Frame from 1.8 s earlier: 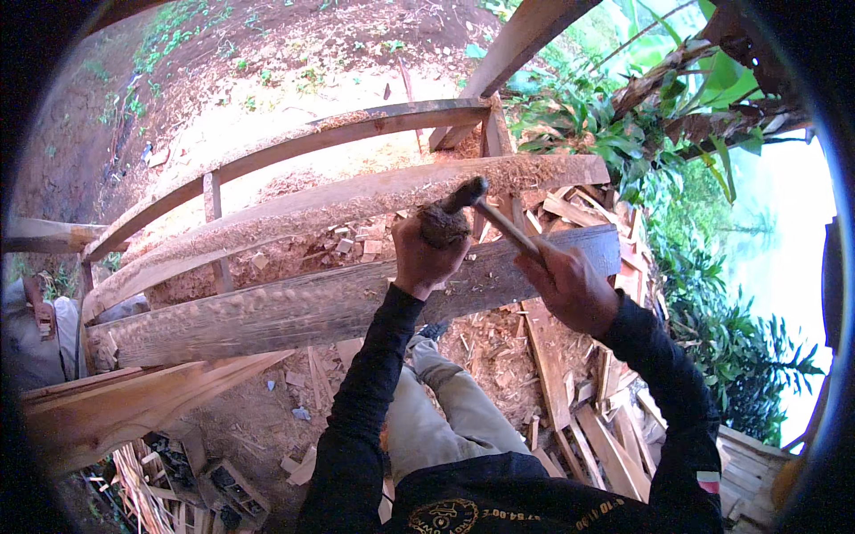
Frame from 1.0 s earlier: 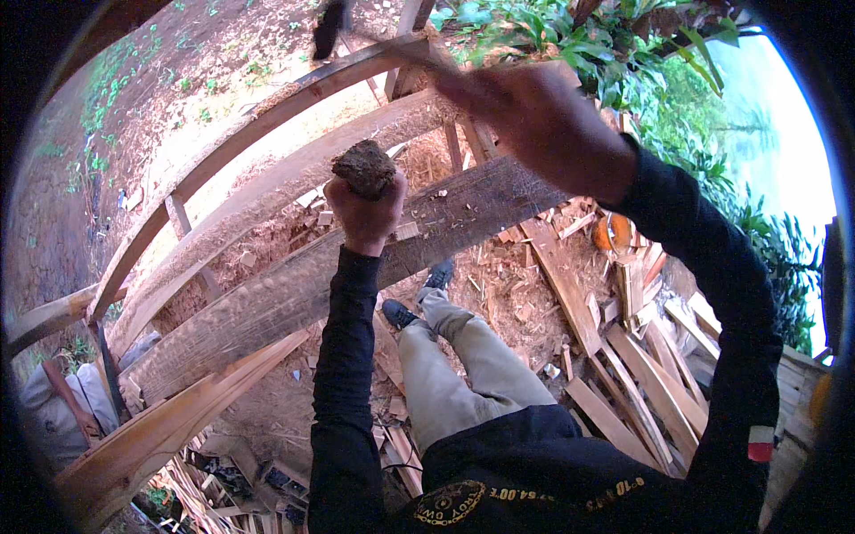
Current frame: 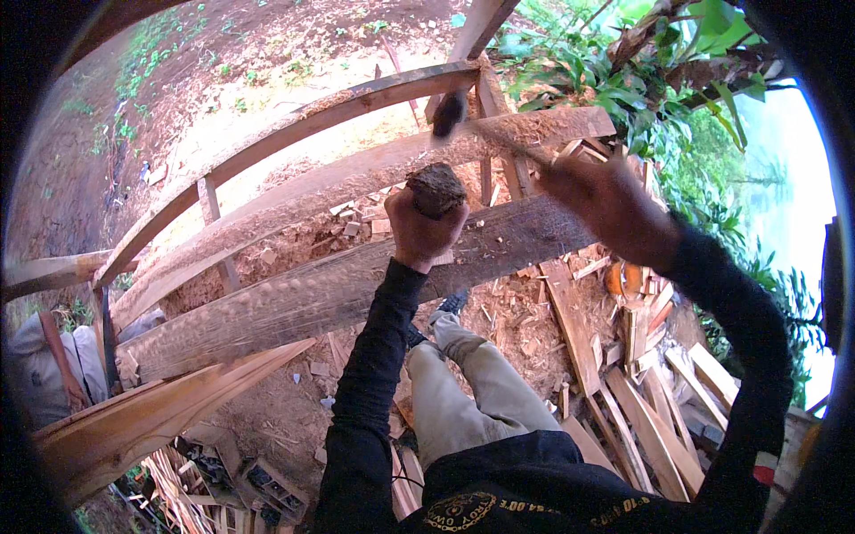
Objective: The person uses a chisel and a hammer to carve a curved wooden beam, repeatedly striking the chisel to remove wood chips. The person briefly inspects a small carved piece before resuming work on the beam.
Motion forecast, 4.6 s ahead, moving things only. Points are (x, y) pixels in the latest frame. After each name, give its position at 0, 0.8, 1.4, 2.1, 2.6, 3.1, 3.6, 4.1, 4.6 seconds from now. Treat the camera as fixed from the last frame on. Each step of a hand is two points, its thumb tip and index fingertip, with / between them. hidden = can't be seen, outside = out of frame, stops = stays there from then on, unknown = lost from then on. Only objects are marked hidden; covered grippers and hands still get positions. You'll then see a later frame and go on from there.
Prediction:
wooden-handled chisel: (436, 192) (442, 201) (446, 217) (409, 226) (399, 184) (399, 202) (401, 169) (406, 172) (414, 177)
small hammer with wooden handle: (505, 142) (555, 107) (466, 192) (425, 203) (430, 206) (434, 201) (437, 200) (456, 196) (665, 40)
left hand: (460, 192)/(457, 194) (470, 207)/(464, 201) (466, 219)/(449, 213) (433, 217)/(420, 211) (403, 137)/(403, 151) (406, 164)/(408, 178) (420, 160)/(415, 164) (427, 170)/(417, 169) (435, 177)/(424, 173)
right hand: (569, 187)/(550, 165) (595, 177)/(593, 187) (463, 230)/(470, 224) (435, 227)/(443, 226) (439, 227)/(446, 227) (441, 224)/(449, 224) (442, 222)/(450, 221) (460, 215)/(467, 219) (618, 104)/(593, 130)

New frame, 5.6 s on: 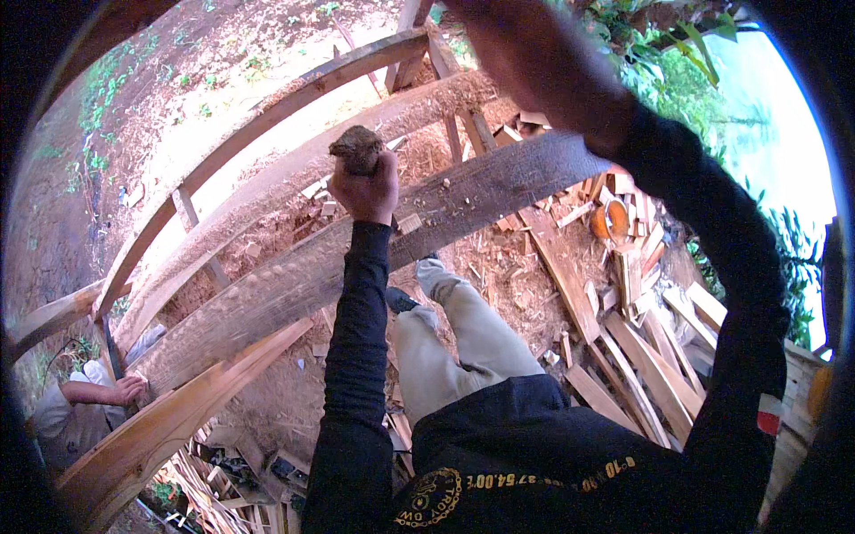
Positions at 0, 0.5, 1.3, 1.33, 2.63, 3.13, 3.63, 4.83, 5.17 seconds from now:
wooden-handled chisel: (358, 151) (361, 151) (347, 164) (344, 161) (336, 172) (342, 177) (365, 159) (324, 204) (328, 206)
small hammer with wooden handle: hidden hidden (397, 171) (396, 172) (395, 174) (399, 170) (401, 169) (417, 179) (425, 181)
small notched wooden block: (410, 223) (410, 223) (410, 223) (410, 223) (410, 223) (410, 223) (410, 223) (385, 230) (391, 230)
left hand: (382, 148)/(371, 143) (394, 148)/(384, 143) (360, 148)/(361, 157) (358, 145)/(360, 155) (345, 138)/(344, 147) (354, 146)/(354, 153) (372, 116)/(369, 128) (337, 177)/(336, 185) (346, 181)/(344, 189)
right hand: (465, 59)/(469, 67) (470, 93)/(481, 98) (405, 201)/(412, 200) (406, 203)/(413, 200) (406, 207)/(415, 207) (407, 199)/(415, 198) (406, 202)/(415, 200) (399, 218)/(428, 222) (396, 229)/(423, 226)

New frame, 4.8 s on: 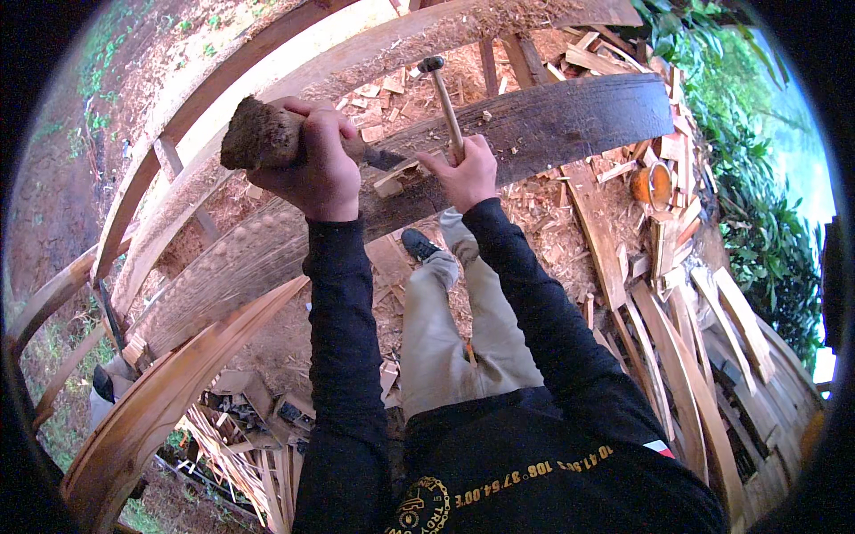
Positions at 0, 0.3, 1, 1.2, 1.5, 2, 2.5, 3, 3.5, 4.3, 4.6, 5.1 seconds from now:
wooden-handled chisel: (310, 142) (316, 144) (264, 232) (278, 205) (300, 193) (309, 153) (308, 210) stops
small hammer with wooden handle: (448, 109) (457, 112) (434, 113) (422, 117) (405, 120) (371, 136) (386, 122) (438, 97) (464, 136) (457, 169) stops
small notched wooden block: (399, 176) (408, 176) (407, 179) (404, 180) (396, 187) (394, 185) (393, 170) (397, 176) (400, 182) (408, 301) (394, 411) outside
left hand: (325, 102)/(324, 115) (339, 108)/(337, 120) (238, 206)/(245, 220) (234, 182)/(238, 188) (285, 134)/(282, 157) (320, 144)/(291, 155) (400, 184)/(382, 172) (415, 153)/(400, 148) (415, 167)/(411, 167) (408, 318)/(394, 309) (372, 411)/(370, 391) outside
right hand: (421, 157)/(459, 165) (417, 170)/(451, 168) (408, 168)/(437, 168) (405, 166)/(434, 165) (404, 161)/(423, 160) (407, 165)/(411, 160) (408, 160)/(420, 155) (448, 142)/(461, 134) (486, 155)/(499, 150) (422, 293)/(417, 286) (394, 401)/(384, 369) outside/(448, 533)

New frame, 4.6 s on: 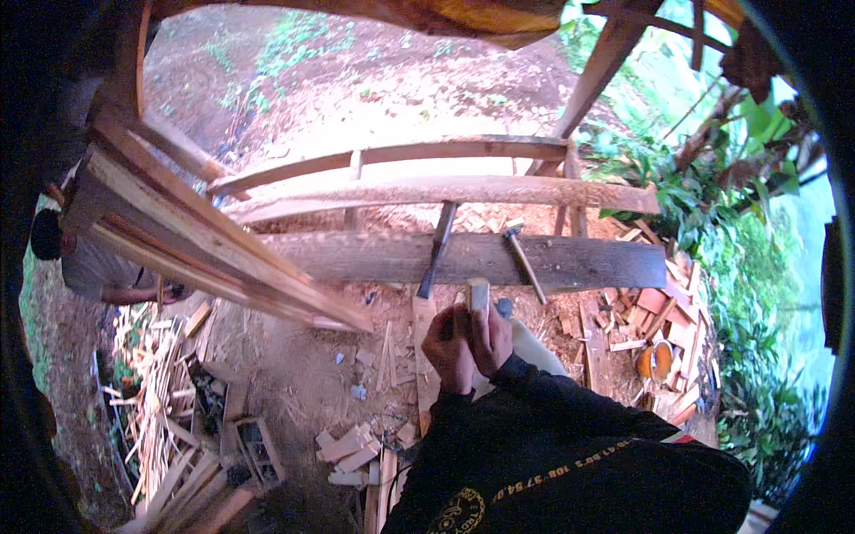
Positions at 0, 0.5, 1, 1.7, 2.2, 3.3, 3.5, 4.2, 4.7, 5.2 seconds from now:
small notched wooden block: (478, 307) (529, 326) (566, 374) (583, 367) (569, 368) (588, 368) (591, 378) (588, 382) (570, 407) (564, 414)
left hand: (461, 311)/(460, 308) (468, 363)/(460, 363) (511, 388)/(504, 373) (577, 411)/(584, 385) (563, 379)/(555, 370) (421, 365)/(398, 342) (475, 405)/(458, 368) (569, 412)/(549, 373) (536, 414)/(526, 378) (523, 416)/(519, 377)
right hand: (473, 314)/(470, 306) (551, 303)/(507, 332) (580, 344)/(549, 398) (606, 359)/(561, 340) (592, 348)/(554, 352) (602, 345)/(576, 389) (602, 354)/(578, 399) (582, 405)/(575, 362) (578, 434)/(591, 393) (576, 446)/(583, 400)

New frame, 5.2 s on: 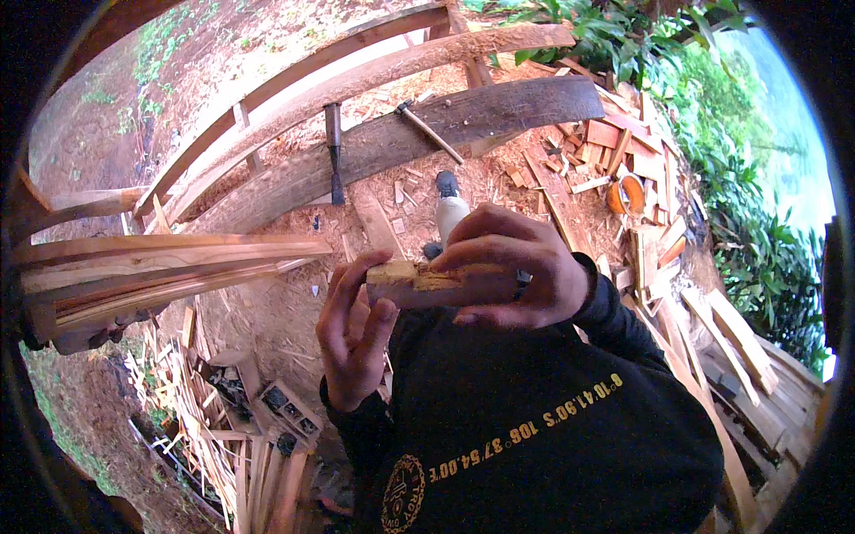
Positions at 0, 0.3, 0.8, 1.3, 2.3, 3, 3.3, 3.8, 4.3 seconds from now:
small notched wooden block: (438, 283) (433, 288) (417, 294) (399, 309) (375, 320) (402, 285) (403, 275) (384, 301) (389, 310)
left hand: (390, 298)/(380, 255) (389, 300)/(381, 257) (351, 277)/(370, 248) (315, 273)/(356, 248) (300, 267)/(354, 253) (380, 257)/(390, 222) (381, 258)/(372, 215) (358, 296)/(320, 256) (371, 318)/(342, 292)
right hand: (467, 319)/(445, 262) (464, 317)/(442, 281) (467, 339)/(451, 300) (458, 362)/(427, 312) (417, 335)/(403, 296) (411, 263)/(396, 218) (408, 260)/(393, 215) (400, 292)/(399, 276) (403, 304)/(398, 295)

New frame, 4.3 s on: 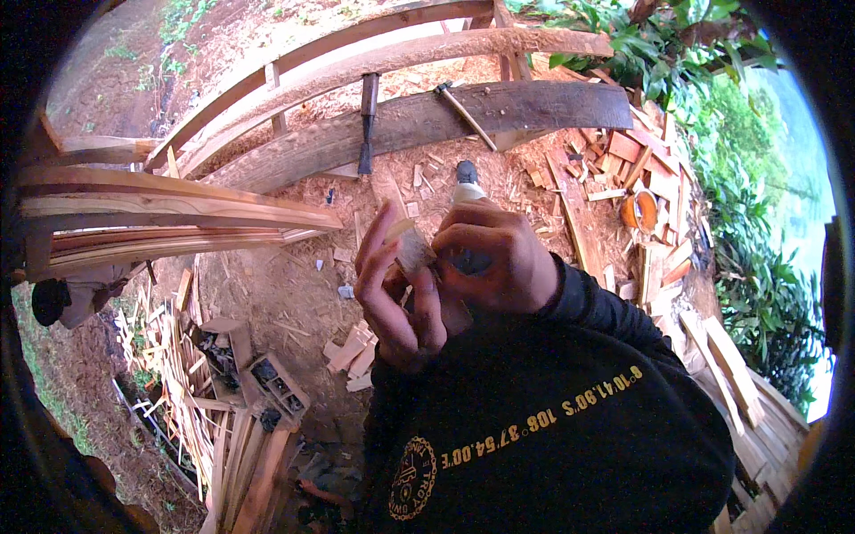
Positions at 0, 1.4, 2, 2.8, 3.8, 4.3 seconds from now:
wooden-handled chisel: (367, 121) (371, 92) (352, 105) (379, 83) (384, 88) (372, 88)
small hammer with wooden handle: (466, 116) (454, 102) (459, 113) (445, 93) stops
small notched wooden block: (425, 274) (419, 123) stops
left hand: (414, 273)/(390, 240) (375, 102)/(357, 99) (358, 93)/(347, 95) (361, 65)/(365, 81) (365, 85)/(363, 89) (354, 75)/(341, 81)
right hand: (446, 265)/(444, 254) (441, 132)/(438, 111) (468, 132)/(481, 128) (429, 117)/(447, 125) stops

